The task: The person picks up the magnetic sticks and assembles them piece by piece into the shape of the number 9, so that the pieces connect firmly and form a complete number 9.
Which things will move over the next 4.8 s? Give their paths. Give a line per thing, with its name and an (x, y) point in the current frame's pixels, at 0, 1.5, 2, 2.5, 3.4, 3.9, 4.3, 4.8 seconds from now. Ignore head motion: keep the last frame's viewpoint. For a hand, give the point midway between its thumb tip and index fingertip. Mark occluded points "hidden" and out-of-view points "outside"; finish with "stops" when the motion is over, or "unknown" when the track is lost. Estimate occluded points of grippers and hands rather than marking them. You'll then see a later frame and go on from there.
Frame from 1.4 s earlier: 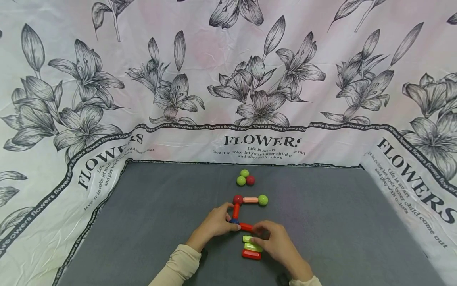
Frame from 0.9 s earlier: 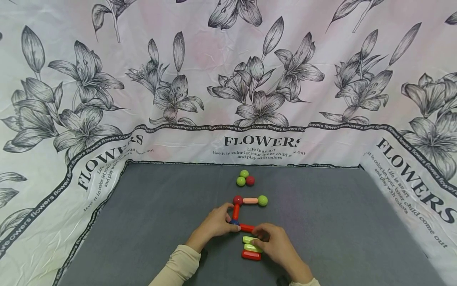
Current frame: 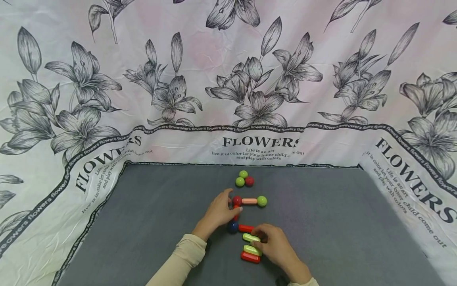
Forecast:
light green magnetic stick: (251, 238) (258, 233) (265, 218) (267, 215) (267, 213) (265, 215) stops
right hand: (254, 238) (260, 232) (268, 219) (271, 215) (271, 213) (268, 215) stops

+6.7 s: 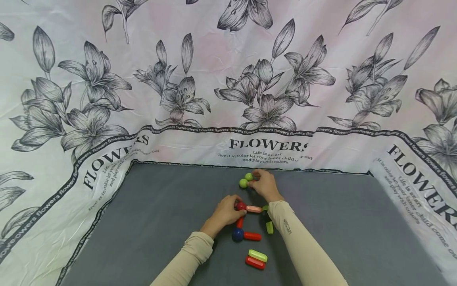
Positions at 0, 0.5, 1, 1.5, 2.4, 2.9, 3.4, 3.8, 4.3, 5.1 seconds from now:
red magnetic ball: (253, 183) (255, 183) (262, 183) (273, 195) (273, 222) (272, 232) (271, 235) (271, 237) stops
left hand: (247, 206) (247, 206) (248, 206) (248, 205) (250, 206) (260, 224) (260, 234) (258, 237) (259, 236) (259, 233)
right hand: (253, 177) (254, 182) (260, 181) (270, 193) (271, 219) (270, 227) (270, 232) (269, 234) stops

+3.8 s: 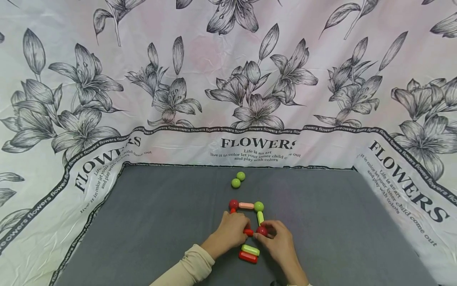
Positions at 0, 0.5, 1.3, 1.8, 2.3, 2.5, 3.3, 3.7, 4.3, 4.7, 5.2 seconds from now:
left hand: (250, 232) (251, 231) (251, 228) (252, 230) (252, 230) (252, 230) (251, 231) (251, 231) (252, 231) (241, 209) (237, 210)
right hand: (261, 228) (261, 228) (257, 229) (258, 227) (258, 226) (261, 222) (260, 213) stops

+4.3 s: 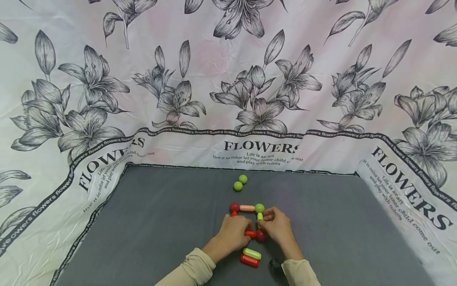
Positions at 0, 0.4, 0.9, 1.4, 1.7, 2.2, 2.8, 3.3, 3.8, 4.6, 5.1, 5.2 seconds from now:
light green magnetic stick: (252, 253) (252, 253) (252, 253) (252, 253) (252, 253) (252, 253) (252, 253) (252, 254) (252, 253) (256, 253) (269, 251) (268, 249)
left hand: (254, 234) (243, 211) (239, 212) (238, 213) (239, 212) (240, 212) (252, 220) (255, 228) (255, 230) stops
right hand: (265, 217) (264, 220) (263, 220) (263, 220) (269, 217) (273, 231) (261, 245) (259, 249) (256, 251) (260, 253) (272, 251) (272, 250)

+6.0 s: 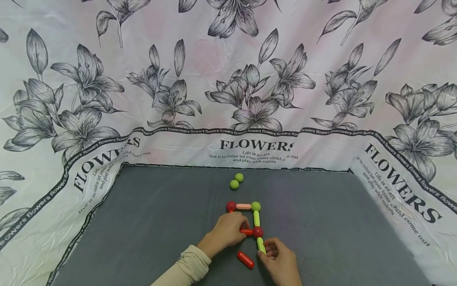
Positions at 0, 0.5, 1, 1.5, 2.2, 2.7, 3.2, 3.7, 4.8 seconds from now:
right hand: (264, 247) (264, 247) (269, 222) (255, 183) (249, 170) (246, 170) (245, 173) (245, 174) (248, 170)

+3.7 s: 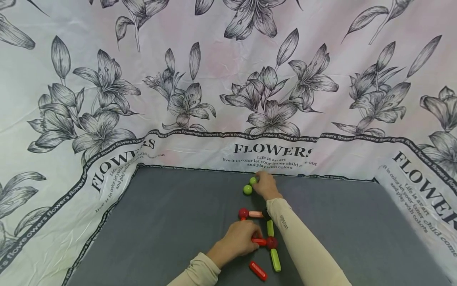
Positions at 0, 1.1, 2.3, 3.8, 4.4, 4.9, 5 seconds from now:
green magnetic ball: (254, 182) (260, 178) (293, 223) (280, 277) (276, 277) stops
left hand: (263, 242) (264, 242) (277, 247) (276, 250) (268, 236) stops
right hand: (259, 179) (263, 175) (295, 219) (281, 272) (277, 271) stops

